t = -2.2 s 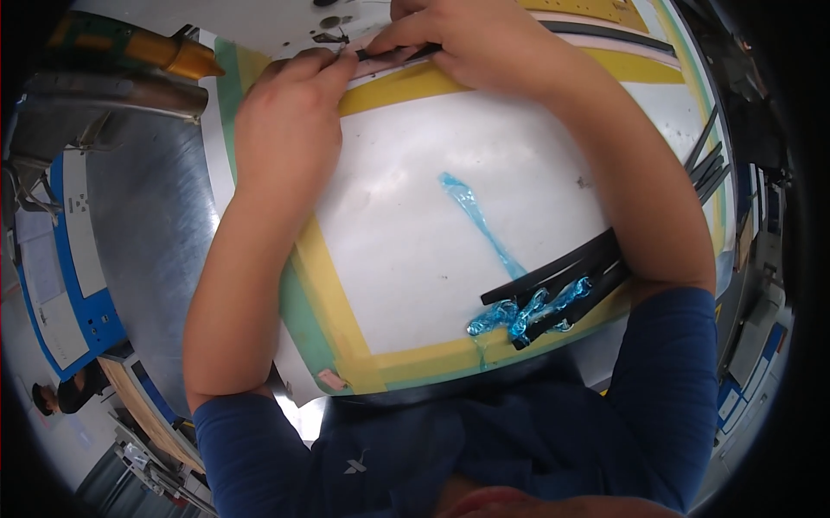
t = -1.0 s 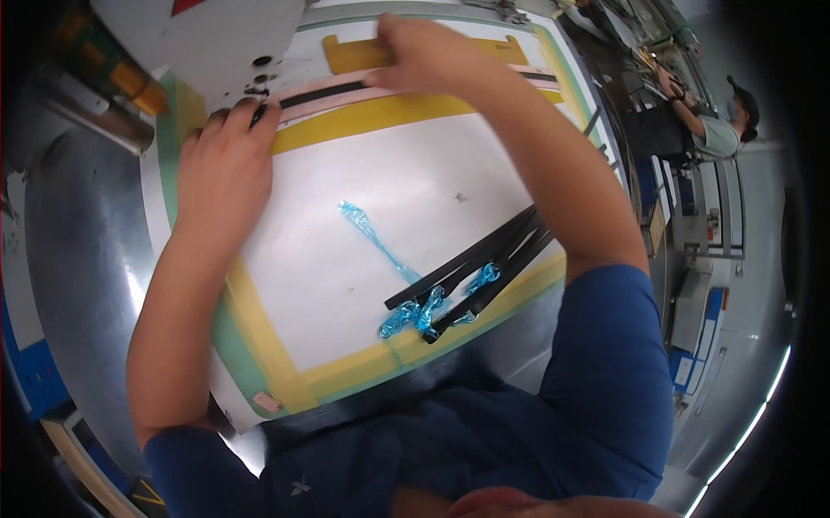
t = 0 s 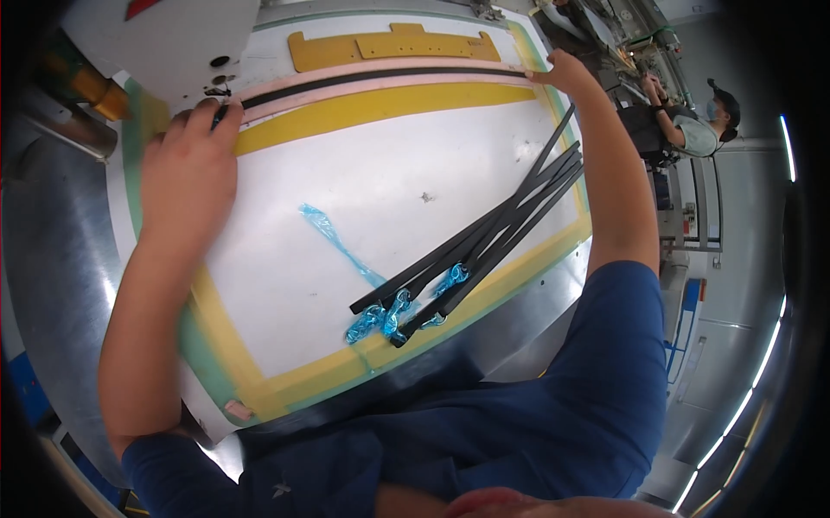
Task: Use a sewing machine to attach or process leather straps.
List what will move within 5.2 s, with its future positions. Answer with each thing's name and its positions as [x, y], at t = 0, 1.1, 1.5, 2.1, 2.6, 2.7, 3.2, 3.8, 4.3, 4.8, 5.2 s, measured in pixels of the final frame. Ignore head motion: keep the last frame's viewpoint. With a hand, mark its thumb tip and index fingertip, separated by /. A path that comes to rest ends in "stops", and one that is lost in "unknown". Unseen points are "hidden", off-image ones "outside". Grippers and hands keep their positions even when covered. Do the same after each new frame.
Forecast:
black leather strap with blue-wrapped clasp: [396, 71] [364, 75] [386, 74] [385, 73] [402, 70] [395, 72] [385, 71] stops
small black thread snips: hidden [397, 99] [314, 120] [315, 106] [315, 93] [309, 108] [294, 124] stops
left hand: [210, 149]/[231, 102] [223, 147]/[237, 106] [204, 155]/[224, 108] [210, 155]/[226, 106] [230, 161]/[233, 122] [229, 164]/[230, 130] [241, 158]/[225, 114] [237, 159]/[219, 115] [237, 156]/[218, 111] stops
right hand: [528, 79]/[549, 58] [405, 96]/[383, 72] [337, 115]/[312, 89] [535, 88]/[524, 73] [309, 97]/[301, 86] [303, 108]/[288, 94] [302, 124]/[282, 104] [295, 117]/[283, 105] [295, 124]/[276, 101] [290, 123]/[280, 109] [293, 128]/[277, 103]

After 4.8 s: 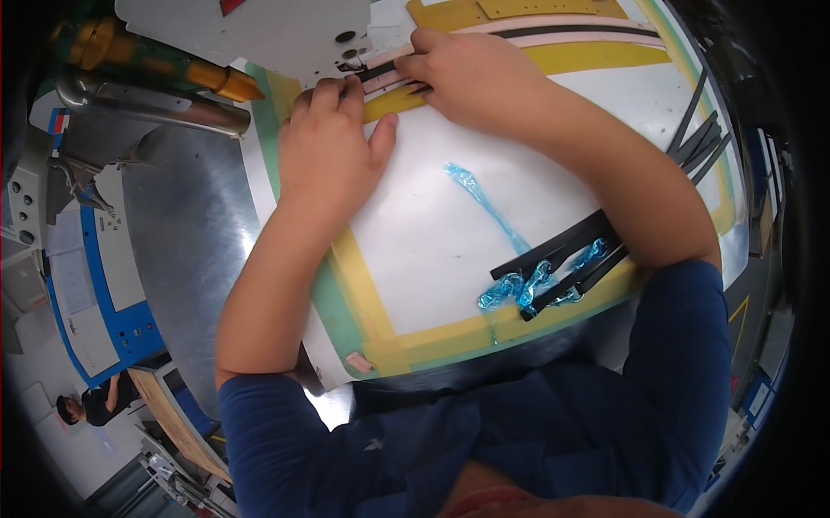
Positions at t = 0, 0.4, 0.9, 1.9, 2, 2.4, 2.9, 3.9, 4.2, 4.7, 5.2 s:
black leather strap with blue-wrapped clasp: [516, 34] [518, 32] [513, 32] [541, 30] [567, 28] [560, 29] [486, 31] [520, 23] [513, 25] [524, 23] [490, 27]
white template board with taped edges: [482, 162] [482, 162] [482, 162] [497, 165] [493, 165] [493, 163] [497, 160] [541, 146] [532, 149] [537, 144] [541, 144]
small black thread snips: [423, 89] [427, 87] [424, 89] [451, 71] [476, 60] [473, 62] [536, 49] [570, 49] [615, 43] [630, 42] [629, 47]
left hand: [383, 118]/[354, 80] [386, 116]/[354, 79] [392, 117]/[354, 78] [404, 112]/[370, 83] [403, 109]/[368, 80] [434, 97]/[389, 74] [452, 84]/[407, 61] [549, 69]/[504, 28] [547, 72]/[501, 28] [566, 75]/[516, 29] [606, 77]/[564, 34]
right hand: [430, 86]/[417, 74] [434, 90]/[413, 67] [431, 89]/[418, 71] [462, 72]/[436, 56] [483, 62]/[458, 49] [486, 64]/[459, 48] [534, 49]/[514, 32] [571, 46]/[551, 27] [613, 43]/[595, 25] [630, 48]/[615, 26] [628, 51]/[611, 27]

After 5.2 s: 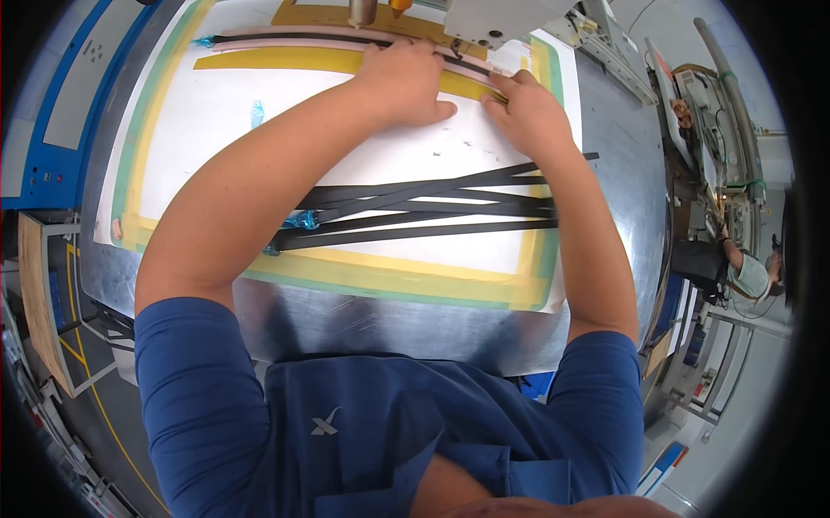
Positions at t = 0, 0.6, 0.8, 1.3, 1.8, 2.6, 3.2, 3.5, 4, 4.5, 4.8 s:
black leather strap with blue-wrapped clasp: [357, 39] [362, 41] [363, 41] [370, 43] [375, 47] [369, 43] [366, 42] [366, 43] [366, 42] [360, 43] [376, 47]
small black thread snips: [498, 97] [519, 106] [514, 110] [508, 109] [515, 112] [528, 73] [511, 95] [508, 96] [439, 65] [362, 41] [317, 33]
bunch of black leather straps: [396, 205] [396, 205] [396, 205] [396, 205] [396, 205] [396, 205] [396, 205] [396, 205] [405, 214] [304, 162] [255, 151]
strip of blue plastic film: [257, 114] [257, 114] [257, 114] [257, 114] [257, 114] [257, 114] [257, 114] [257, 114] [257, 114] [283, 135] [284, 136]
left hand: [442, 108]/[428, 65] [472, 119]/[463, 71] [479, 123]/[470, 74] [470, 121]/[462, 69] [300, 78]/[288, 43] [291, 70]/[283, 37] [291, 67]/[277, 34] [283, 67]/[260, 37] [243, 71]/[242, 37] [246, 91]/[256, 52] [264, 92]/[271, 47]
right hand: [490, 97]/[492, 77] [508, 106]/[512, 89] [504, 109]/[507, 91] [504, 110]/[502, 84] [511, 114]/[509, 88] [523, 85]/[525, 68] [512, 99]/[514, 82] [508, 100]/[511, 87] [403, 250]/[399, 188] [292, 111]/[306, 92] [299, 31]/[316, 35]

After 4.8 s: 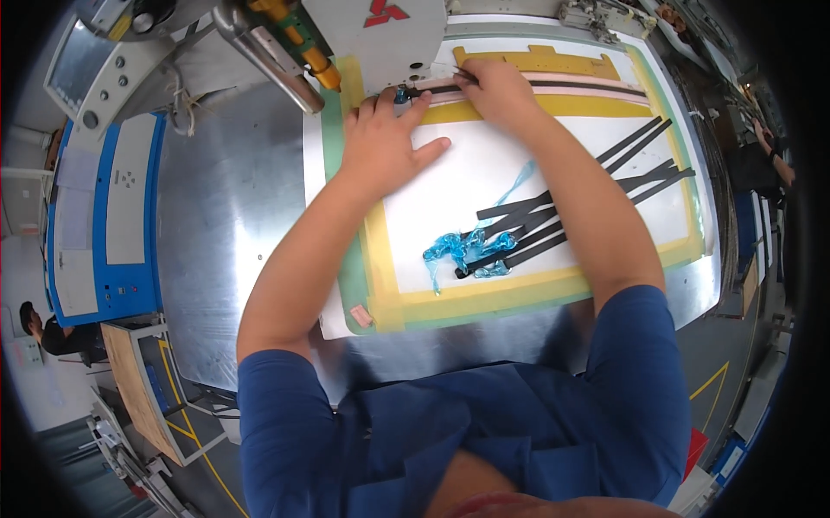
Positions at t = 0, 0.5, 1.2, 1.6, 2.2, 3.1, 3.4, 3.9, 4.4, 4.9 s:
black leather strap with blue-wrapped clasp: [536, 83] [532, 79] [531, 80] [528, 79] [524, 80] [527, 82] [541, 80] [553, 81] [550, 81] [526, 79]
small black thread snips: [466, 75] [452, 84] [441, 104] [438, 105] [433, 110] [444, 100] [498, 94] [494, 96] [485, 99] [557, 92]
left hand: [438, 143]/[423, 96] [402, 131]/[391, 95] [412, 131]/[395, 91] [412, 132]/[393, 93] [409, 132]/[390, 94] [426, 126]/[398, 94] [430, 127]/[400, 95] [429, 129]/[410, 97] [456, 124]/[432, 95] [473, 121]/[440, 88]
right hand: [450, 75]/[459, 77] [440, 88]/[451, 84] [446, 107]/[429, 91] [448, 108]/[428, 92] [443, 112]/[424, 94] [463, 103]/[441, 95] [511, 95]/[488, 85] [509, 95]/[485, 85] [502, 96]/[476, 85] [569, 93]/[544, 81]

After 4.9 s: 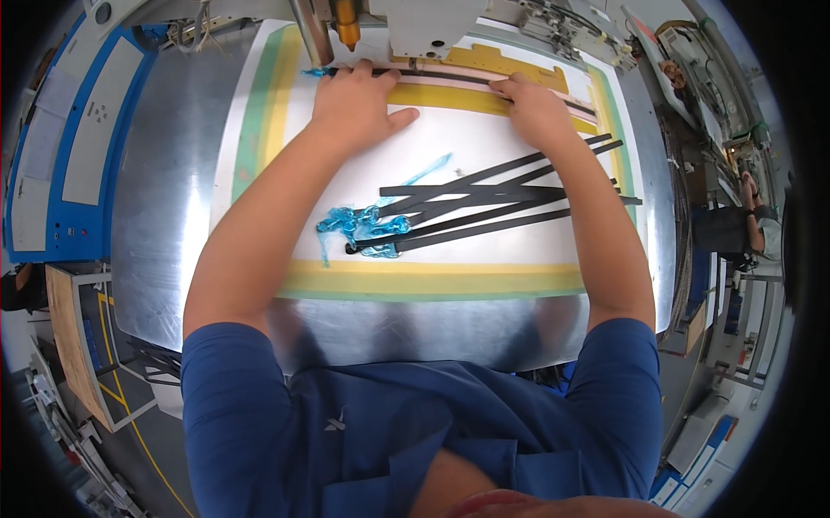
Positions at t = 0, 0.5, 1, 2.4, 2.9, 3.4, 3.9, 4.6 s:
black leather strap with blue-wrapped clasp: [473, 80] [463, 76] [462, 75] [462, 74] [472, 72] [463, 73] [473, 73] [422, 109]
white template board with taped edges: [434, 153] [432, 155] [422, 153] [424, 155] [428, 153] [421, 164] [413, 167] [434, 159]
small black thread snips: [506, 98] [506, 98] [506, 99] [568, 115] [578, 119] [585, 127] [590, 129] [578, 130]
left hand: [408, 110]/[387, 75] [449, 113]/[419, 72] [476, 121]/[440, 83] [546, 132]/[516, 89] [559, 133]/[535, 93] [562, 137]/[538, 94] [336, 67]/[296, 57] [269, 132]/[254, 160]
right hand: [518, 101]/[495, 87] [515, 100]/[495, 85] [520, 101]/[496, 85] [576, 118]/[558, 100] [585, 122]/[569, 105] [588, 132]/[574, 111] [591, 131]/[578, 110] [581, 139]/[578, 119]

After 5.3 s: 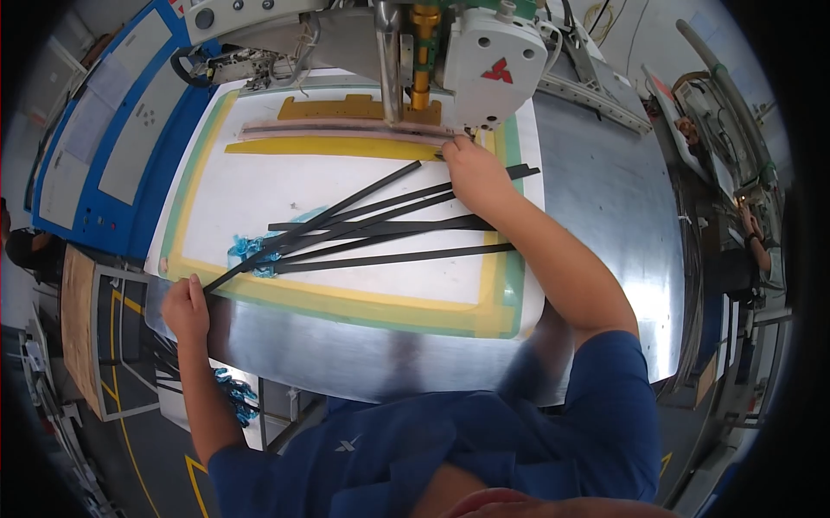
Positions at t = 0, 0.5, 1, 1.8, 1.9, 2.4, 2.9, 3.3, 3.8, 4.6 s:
black leather strap with blue-wrapped clasp: [309, 224] [305, 214] [628, 189] [669, 431] [640, 433] hidden hidden hidden hidden hidden
white template board with taped edges: [344, 205] [344, 205] [344, 205] [344, 205] [344, 205] [344, 205] [344, 205] [344, 205] [346, 209] [365, 213]
small black thread snips: [441, 157] [417, 171] [749, 249] hidden hidden hidden hidden [479, 275] [433, 275] [325, 172]
black leather strap with blue-wrapped clasp: [389, 203] [389, 203] [389, 203] [389, 203] [389, 203] [389, 203] [395, 187] [384, 174] [371, 177] [373, 180]
left hand: [191, 275]/[192, 293] [187, 255]/[187, 272] [277, 216]/[274, 203] [250, 210]/[248, 196] [245, 212]/[241, 197] [250, 249]/[251, 224] [265, 232]/[261, 222] [260, 216]/[261, 199] [250, 217]/[250, 204] [286, 182]/[288, 155]
right hand: [461, 168]/[451, 156] [418, 184]/[424, 174] [768, 221]/[763, 218] [714, 422]/[711, 428] [696, 427]/[692, 433] [683, 422]/[682, 425] [499, 253]/[499, 242] [475, 280]/[474, 261] [425, 284]/[420, 243] [317, 181]/[315, 172]

